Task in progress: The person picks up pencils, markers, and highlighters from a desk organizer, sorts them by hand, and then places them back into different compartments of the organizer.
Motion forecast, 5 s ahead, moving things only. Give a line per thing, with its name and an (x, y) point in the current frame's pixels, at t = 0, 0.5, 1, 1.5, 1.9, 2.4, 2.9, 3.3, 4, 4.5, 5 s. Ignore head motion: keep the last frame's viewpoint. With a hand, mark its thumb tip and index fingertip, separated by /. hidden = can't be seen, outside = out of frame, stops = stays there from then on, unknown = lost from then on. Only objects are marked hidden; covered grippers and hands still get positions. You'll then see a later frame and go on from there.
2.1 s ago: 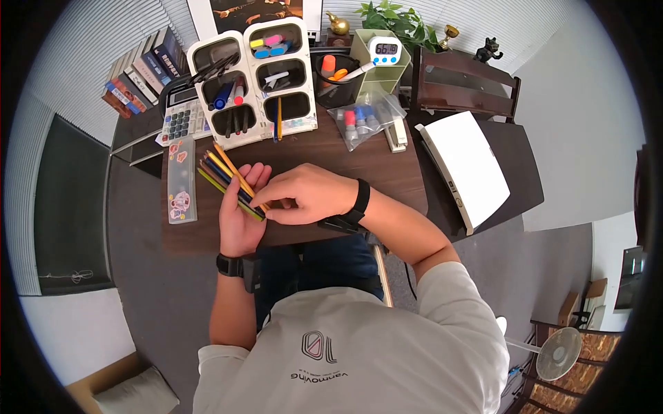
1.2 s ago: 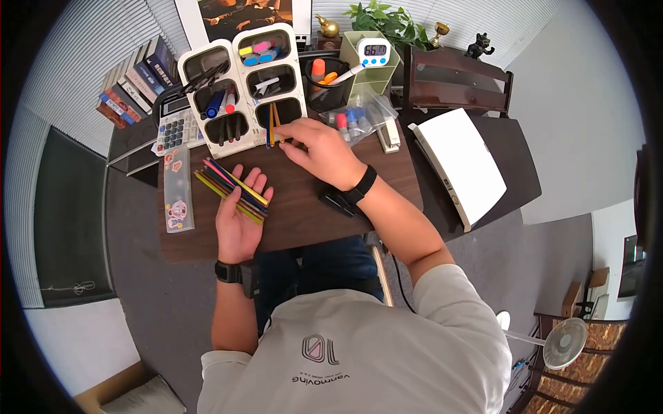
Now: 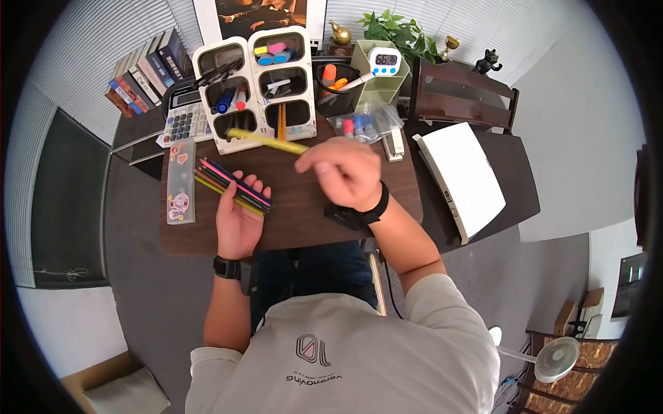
yellow colored pencil: (271, 143) (297, 116) (286, 124) stops
pink colored pencil: (236, 183) (225, 180) (232, 190) (236, 188) (243, 185) (311, 121) (290, 123) stops
dark brown colored pencil: hidden hidden hidden hidden hidden hidden (230, 189) (235, 182) (316, 120) (291, 121) (291, 126)
olive green colored pencil: (229, 196) (226, 197) (225, 199) (228, 198) (227, 198) (223, 191) (233, 205) (232, 193) (234, 191) (243, 186) (239, 190)
left hand: (230, 181)/(240, 172) (230, 181)/(238, 175) (225, 182)/(239, 174) (227, 180)/(250, 163) (228, 182)/(245, 172) (225, 180)/(242, 167) (216, 183)/(238, 165) (230, 182)/(238, 169) (225, 186)/(236, 162) (238, 184)/(238, 164) (238, 184)/(236, 162)
right hand: (316, 158)/(307, 158) (310, 137)/(307, 126) (302, 147)/(294, 132) (271, 224)/(253, 213) (270, 216)/(260, 203) (318, 129)/(319, 119) (301, 147)/(297, 132) (273, 225)/(258, 213) (336, 139)/(335, 132) (297, 142)/(296, 131) (276, 213)/(262, 203)

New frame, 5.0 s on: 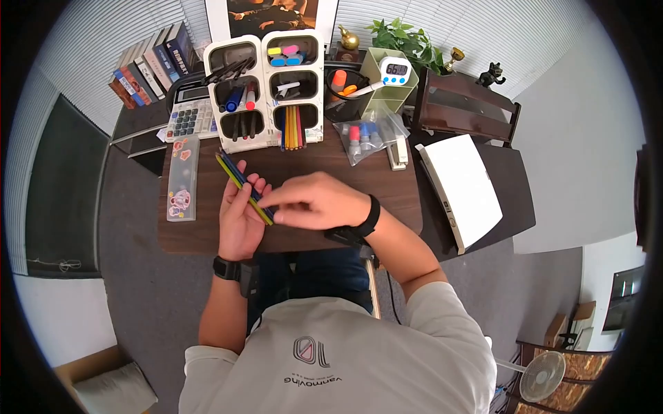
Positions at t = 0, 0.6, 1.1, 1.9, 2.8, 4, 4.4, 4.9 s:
dark blue colored pencil: (248, 184) (305, 123) (321, 120) (306, 128) stops
dark green colored pencil: (246, 186) (248, 186) (252, 184) (249, 184) (315, 132) (310, 129) stops
brown colored pencil: hidden (242, 189) (247, 185) (243, 182) (242, 186) (301, 139) (286, 123) (279, 131)
left hand: (243, 185)/(242, 162) (233, 188)/(242, 163) (246, 186)/(243, 163) (245, 185)/(243, 162) (243, 190)/(238, 160) (238, 184)/(243, 167) (236, 184)/(242, 169) (234, 184)/(244, 180)
right hand: (282, 217)/(269, 206) (351, 146)/(349, 137) (334, 130)/(335, 122) (282, 228)/(267, 214) (312, 145)/(317, 133) (327, 160)/(326, 151) (290, 145)/(285, 133) (272, 225)/(257, 212)

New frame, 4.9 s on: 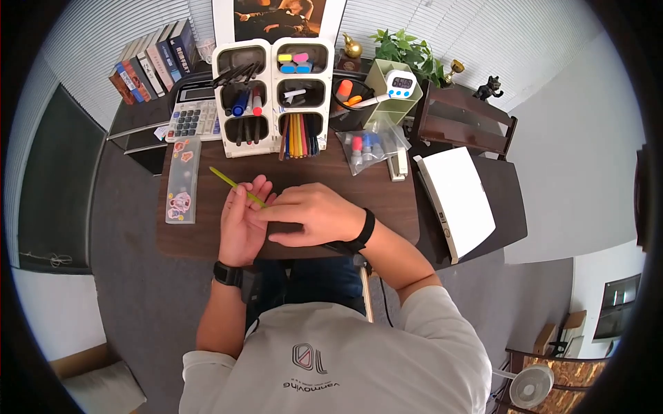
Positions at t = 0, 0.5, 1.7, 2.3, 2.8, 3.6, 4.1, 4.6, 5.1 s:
olive green colored pencil: (239, 188) (345, 138) (318, 134) hidden hidden hidden hidden hidden hidden
pair of white markers with black caps: (294, 95) (294, 95) (294, 95) (289, 98) (260, 189) (261, 198) (256, 198) (255, 199) (249, 202)
left hand: (237, 189)/(247, 185) (242, 171)/(266, 152) (254, 185)/(268, 168) (251, 187)/(265, 170) (259, 200)/(260, 176) (259, 204)/(256, 195) (254, 206)/(251, 193) (251, 205)/(248, 186) (229, 201)/(230, 190)
right hand: (276, 233)/(262, 219) (346, 156)/(349, 148) (320, 143)/(321, 130) (289, 109)/(295, 100) (290, 186)/(285, 183) (269, 206)/(269, 197) (268, 212)/(267, 203) stops

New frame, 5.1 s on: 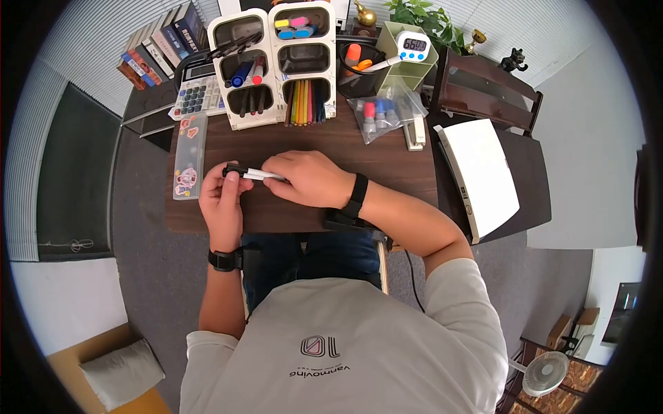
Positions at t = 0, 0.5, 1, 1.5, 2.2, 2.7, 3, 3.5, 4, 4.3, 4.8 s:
pair of white markers with black caps: (254, 174) (247, 161) (247, 158) (299, 67) hidden hidden hidden hidden hidden hidden (294, 64)
bunch of dark pencils: (235, 46) (235, 46) (235, 46) (235, 46) (235, 46) (235, 46) (229, 49) (226, 51) (223, 53) (232, 40) (206, 179)
left hand: (232, 174)/(233, 163) (218, 172)/(224, 164) (221, 174)/(228, 159) (231, 173)/(237, 157) (226, 174)/(235, 161) (227, 177)/(236, 165) unknown
right hand: (271, 185)/(268, 174) (272, 165)/(263, 152) (267, 159)/(260, 143) (307, 81)/(294, 67) (240, 90)/(216, 80) (250, 56)/(235, 21) (223, 66)/(212, 46) (215, 59)/(212, 47) (218, 59)/(210, 48) (222, 48)/(222, 38) (252, 220)/(236, 196)

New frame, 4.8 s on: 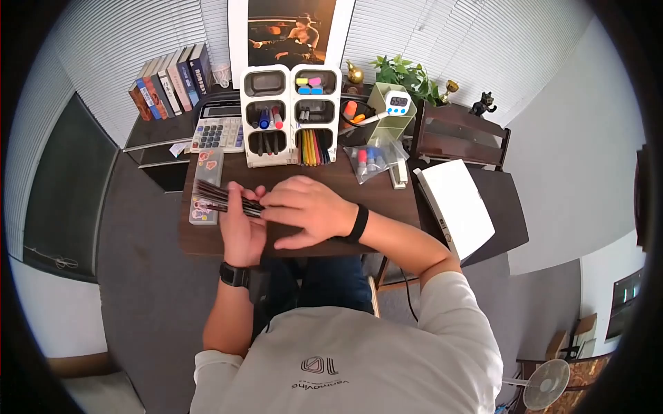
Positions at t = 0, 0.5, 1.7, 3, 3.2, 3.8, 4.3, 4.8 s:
bunch of dark pencils: (232, 202) (281, 198) (303, 187) (299, 189) (299, 188) (302, 192) (309, 189) (309, 187)
dark pencil: hidden hidden hidden hidden hidden (298, 184) (279, 181) (269, 89)
left hand: (233, 186)/(242, 186) (295, 203)/(294, 193) (296, 204)/(295, 214) (295, 204)/(297, 213) (294, 204)/(297, 213) (299, 205)/(306, 214) (248, 213)/(246, 209) (245, 101)/(241, 95)
right hand: (278, 234)/(267, 213) (288, 215)/(292, 194) (301, 186)/(296, 184) (295, 193)/(291, 188) (296, 191)/(291, 187) (299, 193)/(296, 197) (300, 190)/(297, 188) (300, 190)/(295, 188)

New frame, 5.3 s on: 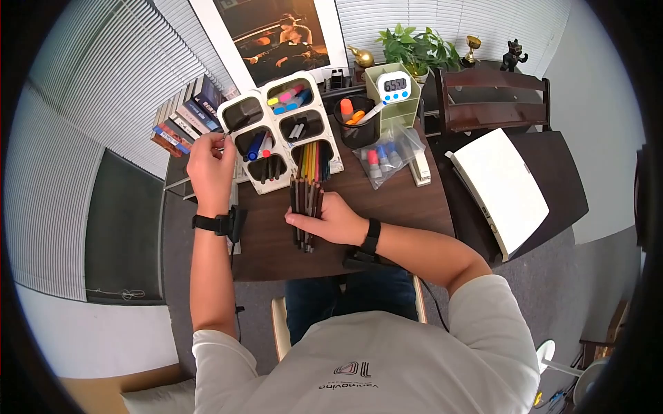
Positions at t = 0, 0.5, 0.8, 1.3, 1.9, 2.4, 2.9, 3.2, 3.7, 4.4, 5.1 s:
dark pencil: hidden hidden (295, 211) (215, 151) (234, 130) (239, 125) stops
dark pencil: hidden hidden hidden (294, 218) (296, 218) (297, 211) (215, 209) (224, 134) (237, 128) (242, 123) (242, 123)
dark pencil: hidden hidden hidden hidden hidden hidden hidden hidden (302, 219) (237, 214) (234, 130)
left hand: (228, 138)/(221, 139) (226, 172)/(221, 174) (292, 253)/(288, 248) (200, 180)/(193, 177) (229, 139)/(220, 137) (275, 221)/(271, 219) (212, 223)/(207, 215) (214, 147)/(206, 142) (234, 137)/(225, 129) (217, 242)/(213, 238) (236, 136)/(227, 132)

